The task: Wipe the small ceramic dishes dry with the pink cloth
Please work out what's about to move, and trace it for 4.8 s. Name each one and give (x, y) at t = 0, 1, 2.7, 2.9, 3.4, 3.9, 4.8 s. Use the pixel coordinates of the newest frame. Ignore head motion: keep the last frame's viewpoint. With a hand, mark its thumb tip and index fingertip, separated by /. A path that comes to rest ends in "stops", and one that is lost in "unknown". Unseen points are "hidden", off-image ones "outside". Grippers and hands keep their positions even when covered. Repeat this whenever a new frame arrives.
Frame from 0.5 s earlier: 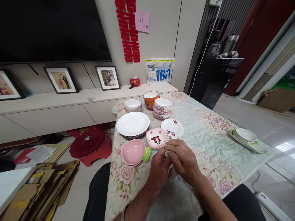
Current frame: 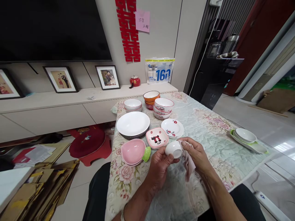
small white ceramic dish: (174, 149) (172, 148) (165, 151) (165, 151) (167, 154) (166, 152) (169, 153)
pink cloth: (189, 165) (188, 165) (171, 169) (178, 172) (172, 165) (173, 162) (178, 162)
left hand: (175, 154)/(175, 149) (171, 151)/(172, 144) (165, 150)/(167, 143) (165, 150)/(166, 140) (162, 147)/(170, 144) (162, 147)/(167, 143) (170, 148)/(176, 145)
right hand: (181, 142)/(178, 143) (180, 145)/(177, 141) (169, 153)/(162, 150) (171, 155)/(165, 149) (175, 168)/(166, 163) (175, 166)/(165, 161) (179, 164)/(171, 160)

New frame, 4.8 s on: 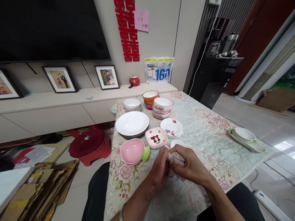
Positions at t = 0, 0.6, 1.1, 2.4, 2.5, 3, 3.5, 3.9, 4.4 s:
small white ceramic dish: (168, 152) (168, 152) (167, 151) (168, 146) (168, 147) (169, 154) (171, 149) (169, 149) (166, 149)
pink cloth: (177, 161) (177, 159) (175, 161) (177, 157) (176, 158) (175, 162) (178, 163) (179, 165) (173, 156)
left hand: (169, 147)/(175, 144) (169, 147)/(176, 145) (165, 143)/(175, 147) (170, 149)/(170, 140) (168, 148)/(168, 139) (166, 146)/(174, 145) (172, 151)/(172, 141) (171, 151)/(170, 140) (168, 148)/(167, 139)
right hand: (178, 164)/(170, 160) (177, 163)/(171, 158) (179, 165)/(169, 160) (177, 160)/(170, 154) (177, 162)/(169, 155) (173, 156)/(167, 151) (174, 154)/(171, 150) (173, 154)/(169, 150) (170, 161)/(164, 151)

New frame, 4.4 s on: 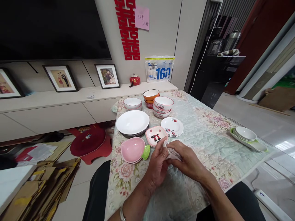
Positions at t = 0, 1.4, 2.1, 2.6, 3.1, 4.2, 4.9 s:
small white ceramic dish: (166, 148) (175, 151) (181, 156) (179, 158) (182, 157) hidden hidden
pink cloth: (173, 155) (182, 160) (193, 167) (188, 168) (188, 169) (180, 157) (173, 171)
left hand: (168, 147)/(167, 138) (179, 156)/(176, 161) (184, 162)/(185, 163) (184, 162)/(183, 164) (183, 162)/(182, 165) (183, 163)/(179, 167) (179, 156)/(176, 162)
right hand: (170, 160)/(165, 150) (180, 140)/(177, 140) (184, 137)/(184, 145) (182, 140)/(182, 146) (184, 140)/(182, 145) (174, 148)/(172, 151) (173, 150)/(169, 147)

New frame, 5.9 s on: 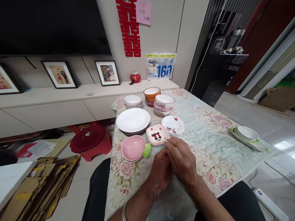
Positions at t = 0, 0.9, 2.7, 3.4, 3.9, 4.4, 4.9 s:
small white ceramic dish: hidden (171, 145) hidden (164, 154) (166, 149) (166, 153) (162, 155)
pink cloth: hidden (181, 163) (160, 178) (170, 174) (169, 179) (166, 178) (165, 179)
left hand: (179, 153)/(178, 155) (170, 145)/(171, 138) (159, 140)/(167, 140) (161, 141)/(172, 144) (162, 140)/(171, 143) (163, 141)/(172, 147) (164, 153)/(166, 150)
right hand: (171, 149)/(166, 142) (174, 145)/(175, 140) (166, 160)/(164, 159) (170, 149)/(166, 153) (167, 155)/(165, 153) (171, 166)/(164, 159) (168, 164)/(163, 154)

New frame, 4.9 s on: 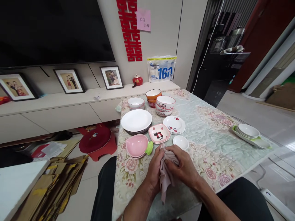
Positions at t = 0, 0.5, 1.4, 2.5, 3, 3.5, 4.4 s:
small white ceramic dish: (164, 151) (164, 152) (163, 151) (161, 157) (163, 154) (164, 152) (162, 152)
pink cloth: (166, 173) (166, 174) (164, 176) (166, 175) (163, 175) (169, 181) (167, 181)
left hand: (165, 149)/(167, 147) (163, 147)/(167, 149) (160, 145)/(164, 147) stops
right hand: (169, 159)/(164, 150) (171, 164)/(164, 157) (169, 164)/(160, 160) (166, 158)/(159, 155) (166, 158)/(158, 156) (167, 163)/(161, 160) (165, 160)/(162, 157)

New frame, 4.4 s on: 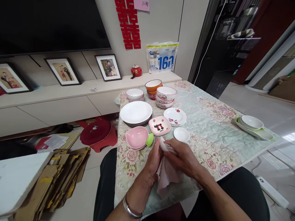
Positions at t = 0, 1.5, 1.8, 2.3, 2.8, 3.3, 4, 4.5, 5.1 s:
small white ceramic dish: (163, 144) (168, 147) (172, 140) (169, 142) (165, 140) (160, 135) (186, 141) (252, 118) (251, 121)
pink cloth: (167, 172) (174, 163) (177, 160) (175, 164) (173, 165) (174, 162) (187, 161) stops
left hand: (160, 137)/(168, 138) (175, 150)/(173, 148) (174, 149)/(168, 147) (171, 144)/(172, 139) (168, 143)/(169, 139) (161, 142)/(163, 141) (178, 156)/(185, 140) (179, 158)/(185, 150) (179, 157)/(184, 151)
right hand: (166, 151)/(162, 149) (173, 144)/(165, 141) (180, 133)/(175, 131) (177, 141)/(171, 133) (173, 142)/(168, 142) (174, 139)/(168, 138) (192, 140)/(184, 137) (263, 122)/(259, 118) (261, 125)/(258, 124)

